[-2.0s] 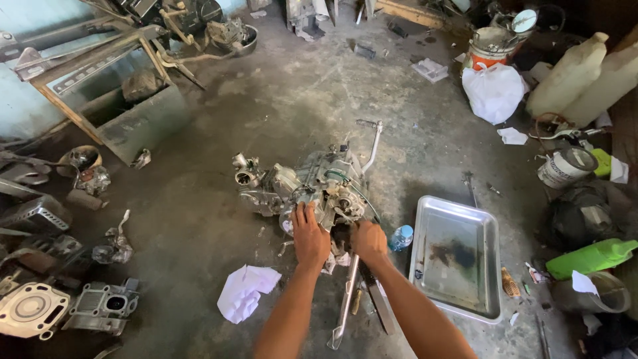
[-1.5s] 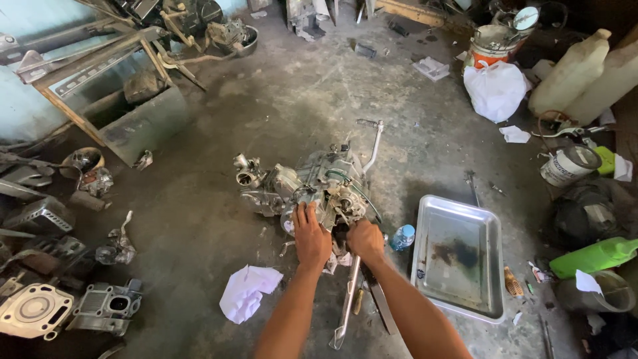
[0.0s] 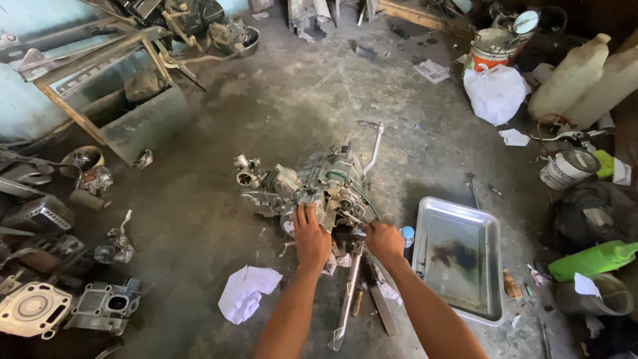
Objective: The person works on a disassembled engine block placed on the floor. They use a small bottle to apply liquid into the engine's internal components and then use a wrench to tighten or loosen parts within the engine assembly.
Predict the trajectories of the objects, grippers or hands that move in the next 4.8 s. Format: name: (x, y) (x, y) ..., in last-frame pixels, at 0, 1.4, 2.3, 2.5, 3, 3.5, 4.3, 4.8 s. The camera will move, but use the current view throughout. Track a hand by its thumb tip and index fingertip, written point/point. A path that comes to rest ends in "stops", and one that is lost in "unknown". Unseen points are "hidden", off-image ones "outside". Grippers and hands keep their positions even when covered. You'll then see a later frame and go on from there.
right hand: (363, 228)/(370, 230) (364, 233)/(370, 233) (370, 229)/(373, 227) (367, 228)/(371, 233) (362, 229)/(368, 236) (374, 228)/(380, 224) (373, 217)/(379, 219) (369, 219)/(377, 222)

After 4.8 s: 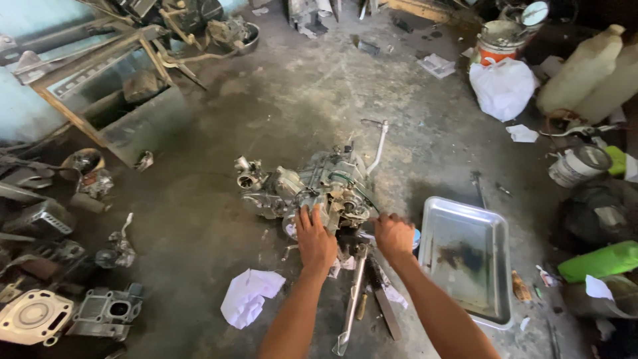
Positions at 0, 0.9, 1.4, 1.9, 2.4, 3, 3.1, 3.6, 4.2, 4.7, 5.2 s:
metal wrench: (369, 218) (366, 223) (357, 225) (361, 230) (362, 228) (358, 228) (360, 226) (357, 227) (358, 227) (355, 229) (353, 229)
right hand: (373, 220)/(381, 223) (370, 227)/(376, 227) (362, 235)/(366, 236) (367, 246)/(366, 244) (370, 240)/(372, 236) (367, 236)/(368, 237) (363, 245)/(370, 235) (367, 246)/(369, 242) (366, 245)/(368, 242) (359, 236)/(357, 239) (357, 239)/(360, 242)

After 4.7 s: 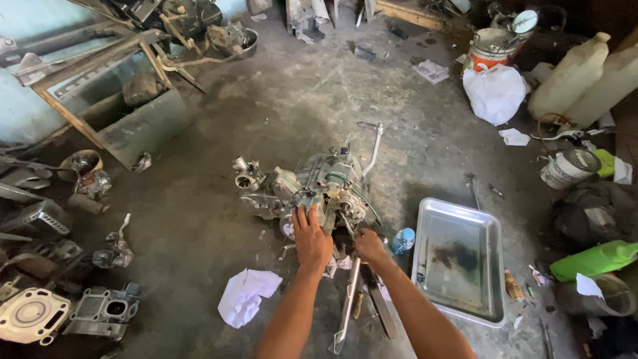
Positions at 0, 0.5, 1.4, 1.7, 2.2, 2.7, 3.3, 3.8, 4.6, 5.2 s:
right hand: (353, 235)/(352, 238) (351, 238)/(355, 241) (365, 230)/(364, 230) (364, 224)/(365, 225) (360, 236)/(363, 228) (356, 227)/(361, 231) (348, 229)/(346, 237) (356, 233)/(360, 228) (348, 242)/(353, 233) (351, 232)/(353, 236)

